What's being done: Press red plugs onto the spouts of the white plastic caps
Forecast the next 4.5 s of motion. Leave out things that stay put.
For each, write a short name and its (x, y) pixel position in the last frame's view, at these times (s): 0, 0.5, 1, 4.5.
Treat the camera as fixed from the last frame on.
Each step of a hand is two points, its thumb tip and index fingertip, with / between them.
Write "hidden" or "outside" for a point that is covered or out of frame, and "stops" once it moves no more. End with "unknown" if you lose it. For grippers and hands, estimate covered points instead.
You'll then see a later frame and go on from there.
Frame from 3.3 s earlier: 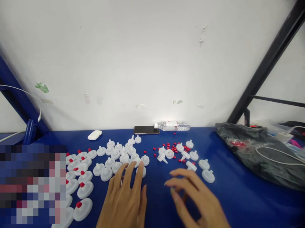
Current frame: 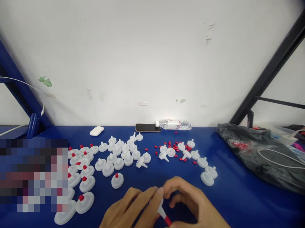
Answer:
white plastic spout cap: (141, 163) (141, 163) (141, 163) (181, 183)

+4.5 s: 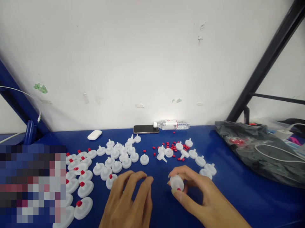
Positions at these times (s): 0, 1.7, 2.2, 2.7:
white plastic spout cap: (144, 160) hidden hidden (145, 176)
small red plug: (179, 189) (180, 180) stops
right hand: (174, 190)/(169, 181) (156, 158)/(155, 162) (150, 171)/(145, 174) (152, 182)/(138, 163)

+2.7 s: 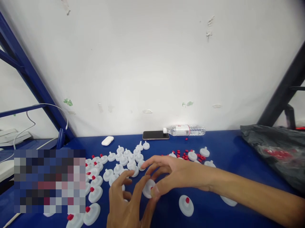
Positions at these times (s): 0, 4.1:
white plastic spout cap: (114, 180) (147, 191)
right hand: (154, 199)/(141, 174) (146, 208)/(133, 199)

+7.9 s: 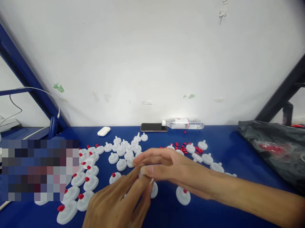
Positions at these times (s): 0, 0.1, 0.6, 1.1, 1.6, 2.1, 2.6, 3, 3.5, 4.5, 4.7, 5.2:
white plastic spout cap: (122, 165) (122, 165) (123, 166) (123, 166) (131, 180) (141, 190) (146, 186) (144, 188) (151, 174) (154, 157) (150, 155) (150, 155)
white plastic spout cap: (131, 162) (131, 162) (131, 162) (131, 162) (131, 162) (131, 162) (131, 162) (131, 162) (132, 162) (133, 162) (132, 170) (131, 167)
small red plug: hidden (139, 179) (141, 170) stops
small red plug: hidden hidden hidden hidden hidden hidden (153, 183) (152, 182) (155, 184) (151, 151) stops
left hand: (141, 183)/(148, 178) (138, 179)/(143, 178) (127, 169)/(130, 158) (123, 163)/(124, 159) (128, 176)/(133, 174) (132, 193)/(144, 185) (140, 190)/(150, 176) (146, 188)/(148, 172) unknown
right hand: (142, 172)/(134, 165) (147, 155)/(141, 155) (167, 149)/(165, 149) (195, 154)/(194, 158) (192, 150)/(192, 157) (175, 153)/(174, 158) (156, 181)/(155, 185) (153, 188)/(153, 188) (158, 216)/(140, 183) (152, 153)/(151, 153) (169, 143)/(171, 146) (189, 153)/(189, 160)

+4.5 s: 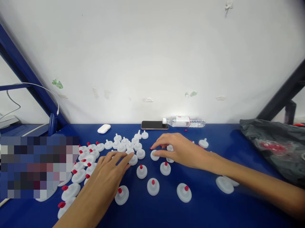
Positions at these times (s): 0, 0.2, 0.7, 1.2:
white plastic spout cap: (133, 160) (132, 167) (132, 164) (137, 164)
left hand: (125, 163)/(134, 156) (128, 164)/(134, 162) (129, 167)/(134, 161) (137, 170)/(141, 155)
right hand: (153, 151)/(152, 151) (171, 141)/(172, 144) (190, 151)/(190, 158) (154, 151)/(153, 153)

